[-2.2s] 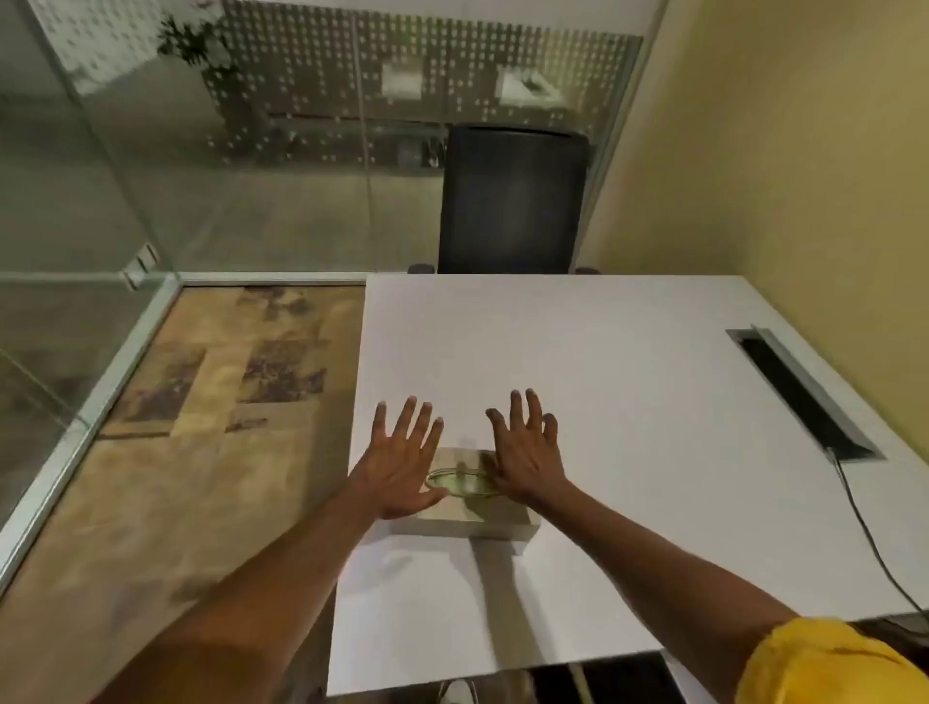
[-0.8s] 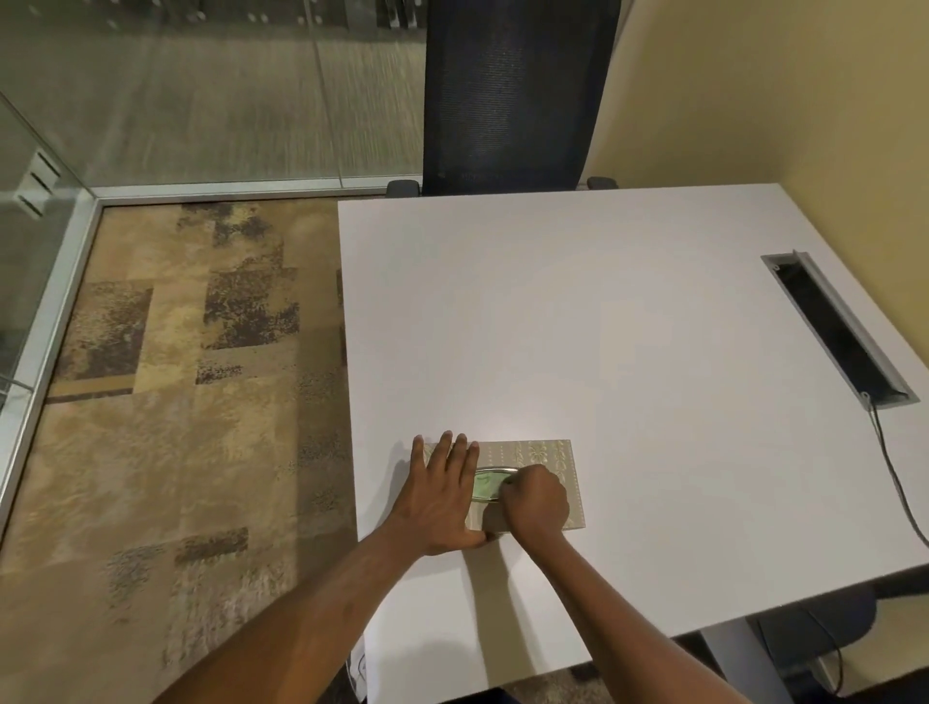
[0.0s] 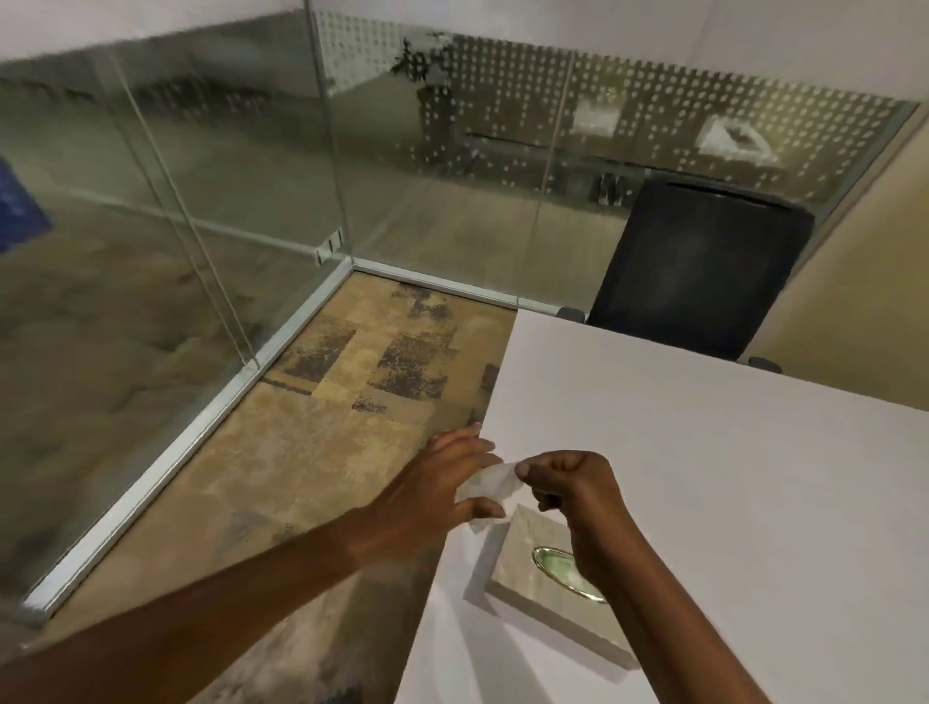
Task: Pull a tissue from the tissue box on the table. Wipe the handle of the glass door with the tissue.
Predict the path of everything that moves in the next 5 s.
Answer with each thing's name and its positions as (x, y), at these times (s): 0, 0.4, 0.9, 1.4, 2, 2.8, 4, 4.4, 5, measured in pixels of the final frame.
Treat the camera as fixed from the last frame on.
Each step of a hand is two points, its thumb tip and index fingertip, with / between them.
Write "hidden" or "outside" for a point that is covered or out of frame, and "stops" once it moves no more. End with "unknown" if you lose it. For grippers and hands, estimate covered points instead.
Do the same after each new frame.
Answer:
white tissue: (493, 482) (55, 534) hidden hidden outside outside outside outside outside
left hand: (499, 500)/(494, 452) outside/(18, 543) unknown
right hand: (515, 466)/(515, 483) (86, 471)/(37, 528) unknown

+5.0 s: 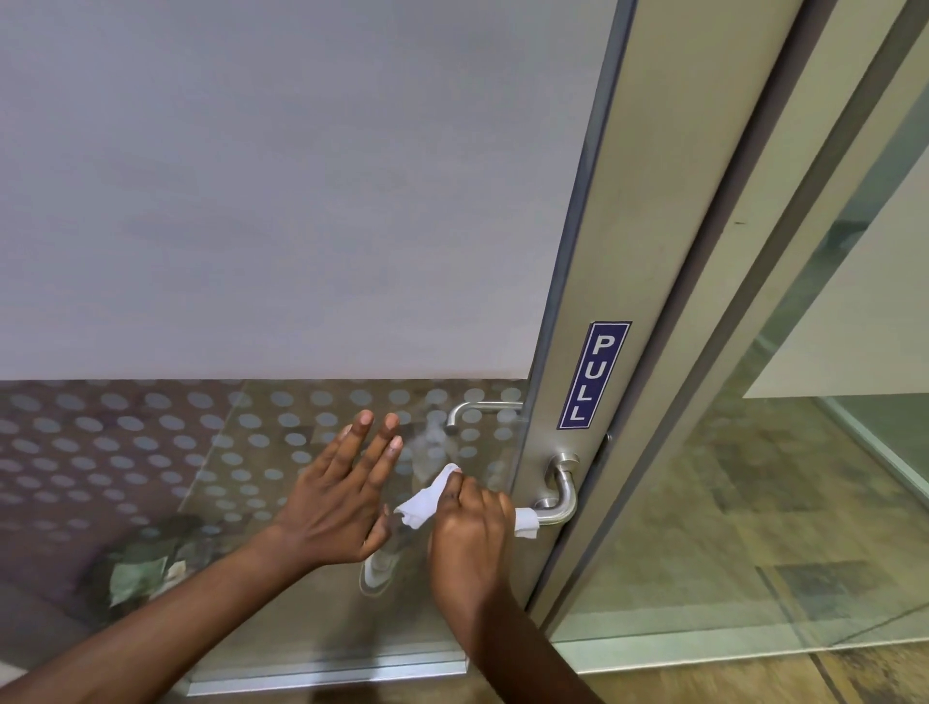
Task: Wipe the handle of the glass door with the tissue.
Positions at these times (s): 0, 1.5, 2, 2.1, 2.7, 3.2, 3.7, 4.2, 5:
white tissue: (433, 499) hidden (445, 530) (448, 532) (457, 525) (455, 471) (438, 534) (445, 531) (508, 483)
left hand: (389, 498)/(399, 427) (352, 495)/(370, 413) (354, 494)/(371, 413) (354, 495)/(371, 412) (359, 487)/(372, 414) (360, 489)/(369, 414) (360, 488)/(369, 412) (363, 487)/(369, 421) (373, 491)/(369, 421)

